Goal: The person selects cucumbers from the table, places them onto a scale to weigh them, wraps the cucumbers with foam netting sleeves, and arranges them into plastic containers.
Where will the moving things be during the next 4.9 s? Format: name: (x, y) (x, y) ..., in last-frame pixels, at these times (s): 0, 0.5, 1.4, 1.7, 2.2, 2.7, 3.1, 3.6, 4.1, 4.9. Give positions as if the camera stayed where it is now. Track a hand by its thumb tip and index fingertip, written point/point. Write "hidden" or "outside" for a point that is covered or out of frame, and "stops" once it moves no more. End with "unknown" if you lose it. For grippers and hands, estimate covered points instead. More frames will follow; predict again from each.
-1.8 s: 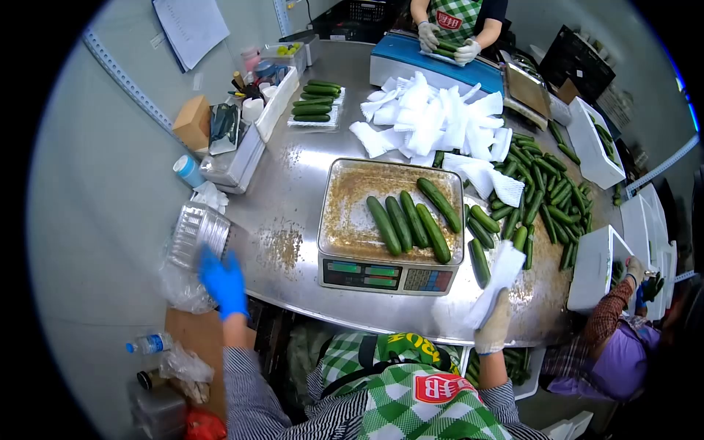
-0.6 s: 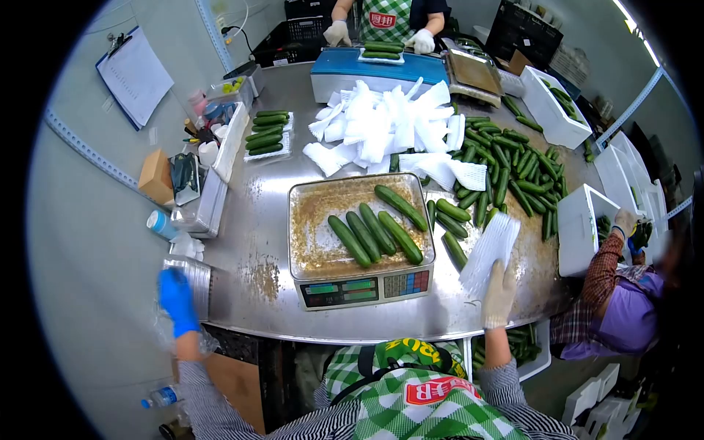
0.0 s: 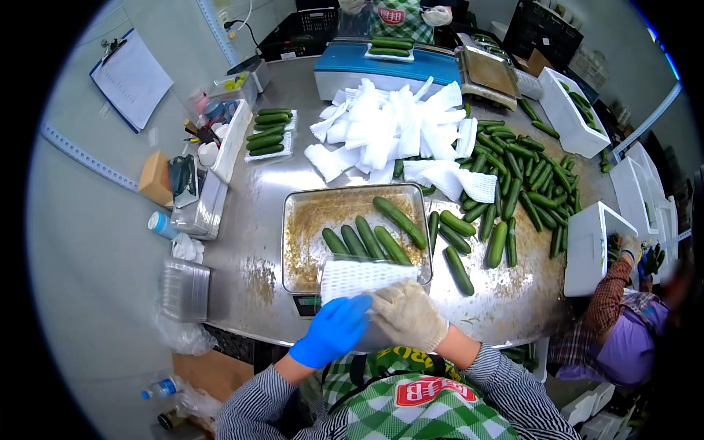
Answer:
white foam net sleeve: (363, 279) (352, 338) (262, 306) (287, 280) (298, 254) (295, 259) (293, 263) (294, 258) (348, 278) (354, 268)
clear plastic tray: (363, 297) (347, 342) (255, 313) (283, 296) (297, 264) (303, 268) (309, 270) (315, 273) (330, 268) (331, 250)
dark green cucumber: (336, 244) (336, 244) (336, 244) (336, 244) (336, 244) (336, 244) (336, 244) (336, 244) (356, 230) (385, 209)
dark green cucumber: (354, 242) (354, 242) (354, 242) (359, 239) (409, 224) (310, 259) (306, 270) (312, 275) (329, 266) (329, 266)
dark green cucumber: (370, 239) (370, 239) (370, 239) (367, 223) (402, 210) (311, 242) (309, 248) (306, 256) (329, 253) (329, 253)
long green cucumber: (399, 222) (399, 222) (369, 221) (366, 211) (387, 223) (307, 225) (301, 247) (306, 241) (333, 238) (333, 238)
left hand: (357, 324)/(363, 315) (334, 362)/(336, 348) (246, 332)/(240, 321) (273, 306)/(275, 297) (288, 281)/(291, 272) (320, 279)/(326, 266) (309, 295)/(311, 287) (306, 288)/(310, 283) (312, 288)/(314, 279) (318, 235)/(311, 213)
right hand: (375, 319)/(368, 297) (403, 242)/(406, 222) (354, 271)/(372, 227) (361, 260)/(373, 213) (392, 251)/(384, 209) (322, 272)/(313, 221) (311, 292)/(310, 245) (312, 290)/(318, 240) (339, 225)/(351, 214) (413, 186)/(413, 188)

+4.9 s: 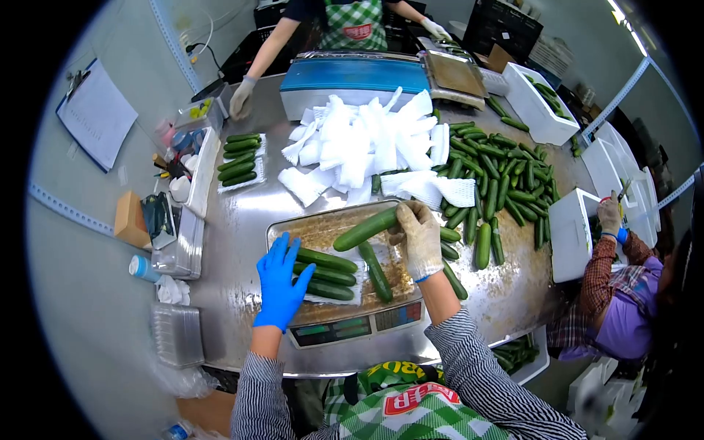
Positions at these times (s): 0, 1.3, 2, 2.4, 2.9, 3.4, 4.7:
white foam net sleeve: (350, 295) (344, 292) (344, 292) (344, 292) (323, 263) (327, 265) (321, 265)
dark green cucumber: (368, 228) (397, 205) stops
long green cucumber: (326, 261) (326, 261) (325, 265) (314, 273) (311, 273) (308, 278) (308, 278)
left hand: (309, 267)/(298, 245) (294, 255)/(300, 254) (297, 264)/(301, 255) (286, 279)/(291, 262) (284, 283)/(288, 264) (309, 264)/(313, 260) (312, 245)/(308, 242)
right hand: (400, 206)/(399, 207) (490, 296)/(489, 286) (469, 277)/(472, 271) (352, 269)/(349, 259) (344, 251)/(347, 248) (341, 250)/(342, 243) (339, 264)/(332, 254)

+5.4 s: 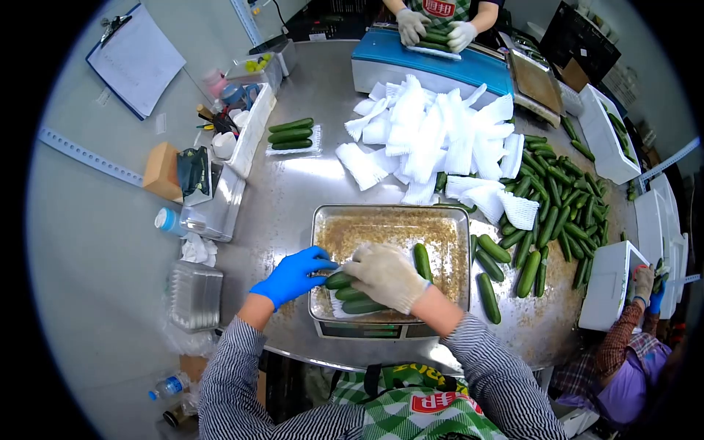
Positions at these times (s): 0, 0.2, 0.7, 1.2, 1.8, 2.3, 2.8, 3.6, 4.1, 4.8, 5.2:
white foam net sleeve: (350, 308) (348, 308) (356, 306) (385, 249) stops
clear plastic tray: (366, 291) (366, 290) (367, 291) (367, 286) (383, 272) (387, 271) (392, 270) (383, 270) stops
green cucumber: (422, 262) (422, 262) (422, 262) (429, 266) (434, 270) (439, 251) (450, 251) (376, 270) (384, 276) stops
green cucumber: (488, 298) (488, 298) (488, 298) (488, 298) (488, 298) (488, 298) (488, 298) (488, 298) (488, 298) (447, 244) hidden
left hand: (323, 280)/(336, 267) (321, 278)/(334, 267) (331, 288)/(331, 275) (313, 270)/(318, 255) (379, 295)/(339, 254) unknown
right hand: (354, 280)/(355, 272) (351, 275)/(351, 266) (372, 282)/(356, 270) (399, 272)/(389, 259) (429, 262)/(444, 239) (433, 270)/(426, 243) (451, 268)/(464, 234) (401, 282)/(392, 252) (415, 289)/(425, 264) (479, 267)/(476, 245) (435, 241)/(430, 231)

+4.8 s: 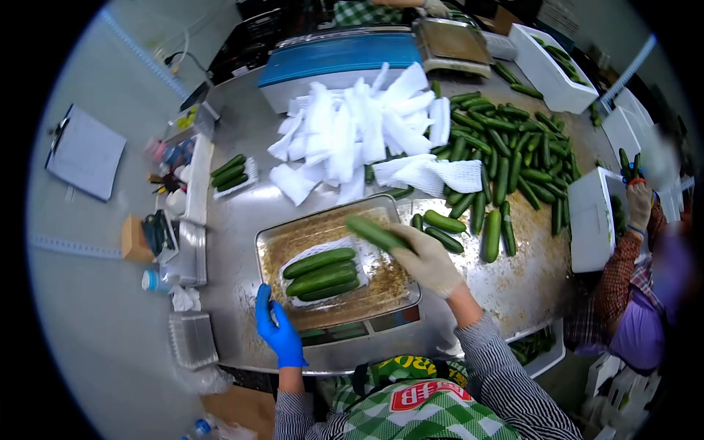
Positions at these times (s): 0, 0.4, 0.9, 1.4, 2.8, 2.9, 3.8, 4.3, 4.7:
green cucumber: (376, 234) hidden hidden hidden (340, 204) (367, 185) hidden hidden hidden
dark green cucumber: (417, 224) (417, 224) (417, 224) (417, 224) (438, 226) (456, 230) hidden hidden hidden
cucumber with a tape band: (508, 230) (508, 230) (508, 230) (508, 230) (508, 230) (508, 230) (482, 230) (453, 242) (438, 273)
left hand: (274, 305)/(266, 288) (252, 334)/(246, 320) (235, 321)/(229, 309) (288, 294)/(278, 277) (346, 213)/(337, 204) (380, 188)/(374, 186) (505, 220)/(487, 204) (467, 254)/(461, 233) (437, 302)/(429, 265)
right hand: (398, 251)/(394, 229) (344, 238)/(343, 229) (414, 267)/(408, 259) (345, 264)/(349, 245) (445, 243)/(446, 230) (465, 240)/(457, 233) (499, 247)/(507, 228) (465, 270)/(485, 248) (454, 292)/(456, 284)

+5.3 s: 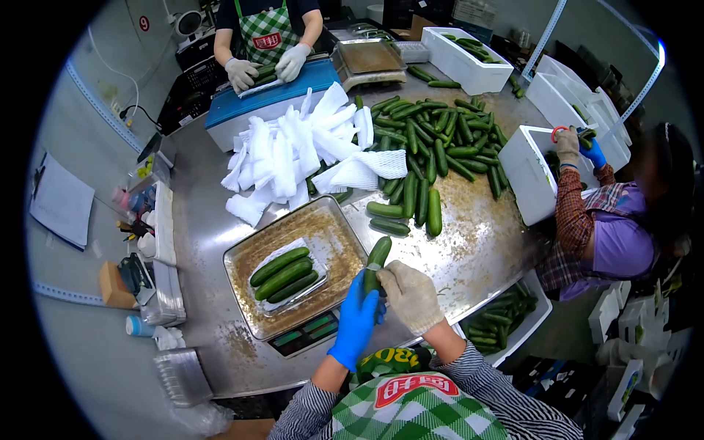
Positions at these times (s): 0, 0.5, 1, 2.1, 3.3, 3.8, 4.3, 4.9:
cucumber with a tape band: (375, 265) (384, 270) (426, 270) (409, 211) hidden hidden hidden hidden
left hand: (376, 291)/(369, 269) (380, 282)/(385, 269) (422, 273)/(417, 255) (418, 215)/(407, 205) (210, 280)/(217, 276) (226, 279)/(230, 274) (226, 267)/(237, 255) (249, 276)/(236, 267)
right hand: (377, 277)/(383, 273) (419, 254)/(419, 248) (476, 245)/(477, 234) (428, 193)/(423, 191) (431, 205)/(440, 198) (371, 207)/(372, 183) (331, 218)/(327, 197) (280, 259)/(288, 240)

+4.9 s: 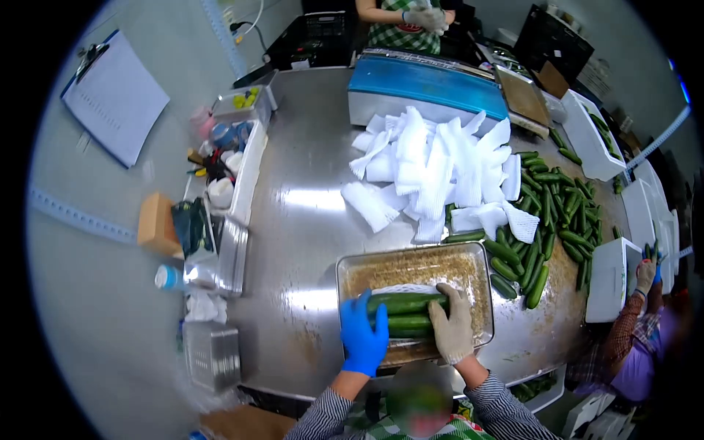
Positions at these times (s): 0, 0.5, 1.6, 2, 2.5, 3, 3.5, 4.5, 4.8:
white foam net sleeve: (405, 290) (299, 162) (324, 170) (334, 173) stops
clear plastic tray: (403, 313) (299, 174) (309, 165) stops
dark green cucumber: (407, 332) (301, 185) hidden hidden hidden hidden hidden hidden hidden
green cucumber: (405, 321) (298, 175) hidden hidden hidden hidden hidden hidden hidden
long green cucumber: (405, 302) (295, 167) hidden hidden hidden hidden hidden hidden hidden
white foam net sleeve: hidden hidden (433, 206) (510, 261) (567, 268) (576, 245) (567, 260) (521, 270) (541, 284)
green cucumber: hidden hidden hidden hidden (577, 243) (575, 243) (573, 244) (528, 254) (547, 267)
long green cucumber: hidden hidden hidden hidden hidden hidden hidden (562, 231) (552, 251)
left hand: (381, 307)/(366, 290) (275, 164)/(273, 163) (426, 192)/(421, 178) (513, 235)/(506, 225) (573, 258)/(574, 250) (577, 250)/(581, 234) (578, 235)/(572, 242) (532, 243)/(530, 246) (549, 249)/(545, 253)
right hand: (431, 303)/(442, 284) (316, 151)/(327, 150) (449, 222)/(449, 183) (548, 283)/(543, 269) (575, 248)/(582, 240) (596, 251)/(599, 249) (594, 228)/(600, 228) (562, 246)/(564, 235) (535, 220)/(542, 206)

